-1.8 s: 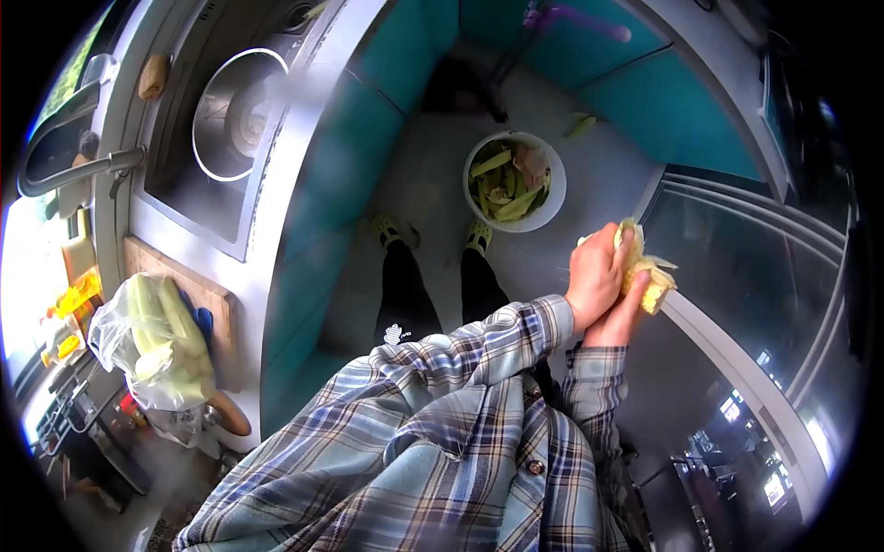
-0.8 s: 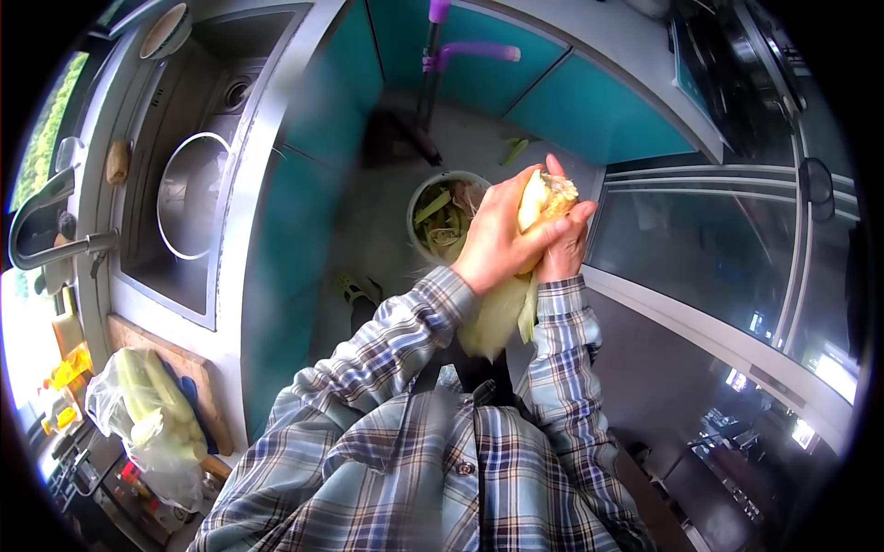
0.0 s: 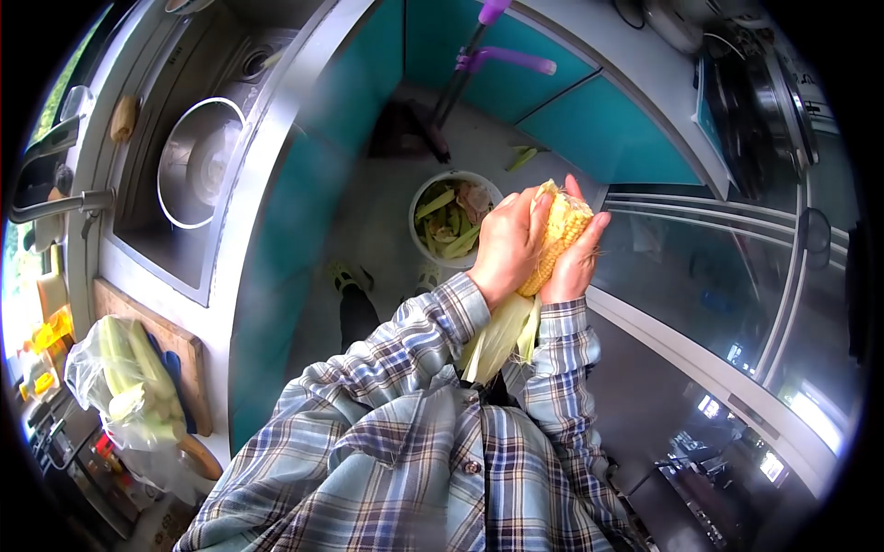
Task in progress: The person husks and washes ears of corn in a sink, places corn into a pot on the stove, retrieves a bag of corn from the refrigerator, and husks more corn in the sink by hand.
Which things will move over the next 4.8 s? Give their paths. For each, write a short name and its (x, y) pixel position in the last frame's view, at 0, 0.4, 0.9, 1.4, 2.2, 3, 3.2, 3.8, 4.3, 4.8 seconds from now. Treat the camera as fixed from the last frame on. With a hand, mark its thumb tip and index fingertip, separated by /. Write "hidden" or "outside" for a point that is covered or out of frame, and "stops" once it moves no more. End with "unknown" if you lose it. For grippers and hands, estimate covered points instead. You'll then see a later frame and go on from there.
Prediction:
yellow ear of corn: (557, 237) (555, 241) (561, 214) (559, 229) (608, 215) (603, 234) (521, 266) (542, 231) (375, 186) (170, 155)
pale green bunch of corn husks: (503, 335) (515, 342) (527, 289) (516, 269) (543, 331) (507, 356) (496, 303) (479, 231) hidden hidden
left hand: (544, 200)/(544, 199) (542, 197)/(546, 192) (504, 162)/(520, 188) (523, 260)/(510, 218) (574, 297)/(579, 264) (560, 330)/(564, 307) (511, 357)/(529, 351) (494, 191)/(501, 191) (387, 165)/(385, 140) (152, 157)/(165, 156)
right hand: (611, 212)/(568, 179) (611, 210)/(569, 195) (563, 206)/(561, 191) (606, 209)/(572, 199) (638, 199)/(618, 175) (589, 222)/(597, 192) (529, 225)/(500, 227) (592, 199)/(537, 194) (479, 176)/(480, 162) (160, 168)/(176, 161)

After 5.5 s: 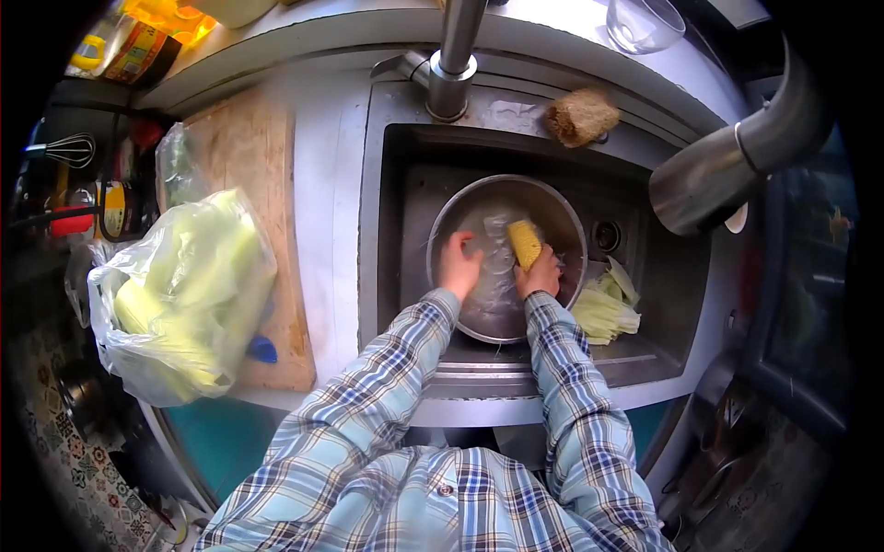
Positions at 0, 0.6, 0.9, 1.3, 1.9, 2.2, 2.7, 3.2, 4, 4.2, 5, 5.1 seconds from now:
yellow ear of corn: (525, 246) (527, 271) (536, 279) (555, 280) (558, 288) (567, 298) (594, 302) (593, 308) stops
left hand: (481, 255)/(470, 243) (487, 225)/(531, 228) (499, 226)/(539, 221) (496, 245)/(499, 255) (536, 292)/(544, 281) (554, 276)/(554, 268) (501, 287)/(501, 271) (563, 264)/(560, 261) (552, 245)/(555, 245) (529, 243)/(533, 236) (578, 280)/(581, 256) (575, 279)/(580, 254)
right hand: (512, 270)/(540, 249) (521, 301)/(551, 261) (542, 306)/(570, 265) (564, 305)/(588, 269) (572, 313)/(583, 273) (570, 322)/(588, 284) (590, 336)/(596, 299) (623, 323)/(577, 312) (612, 330)/(575, 321) (616, 330)/(577, 319) (608, 324)/(577, 315) (608, 324)/(579, 315)

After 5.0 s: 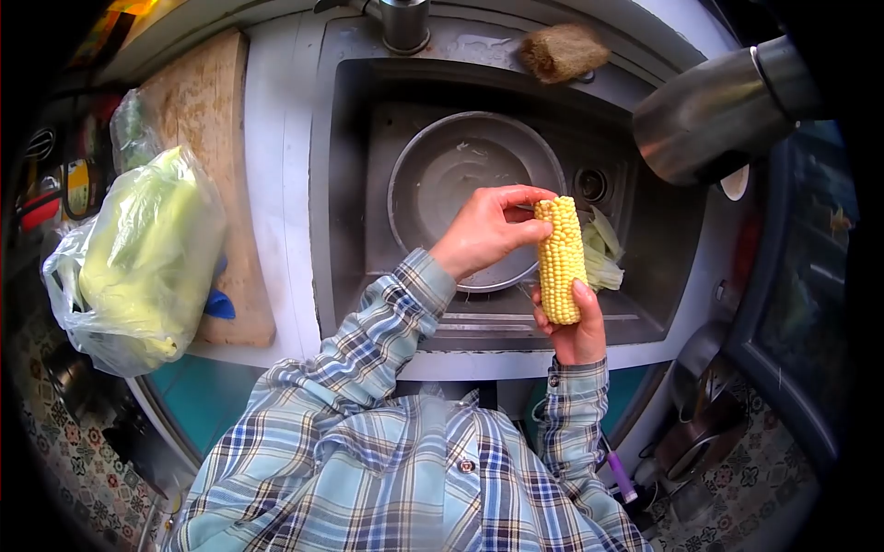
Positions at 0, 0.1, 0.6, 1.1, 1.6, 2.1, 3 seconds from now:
yellow ear of corn: (561, 259) (562, 260) (549, 257) (482, 210) (506, 217) (564, 260) (554, 258)
left hand: (550, 229)/(555, 201) (547, 227)/(555, 200) (521, 187)/(531, 196) (452, 203)/(453, 195) (457, 222)/(449, 221) (523, 215)/(529, 184) (454, 213)/(463, 201)
right hand: (583, 280)/(551, 267) (584, 281)/(552, 267) (572, 274)/(540, 268) (487, 239)/(503, 202) (507, 227)/(500, 223) (601, 291)/(550, 258) (585, 280)/(536, 257)

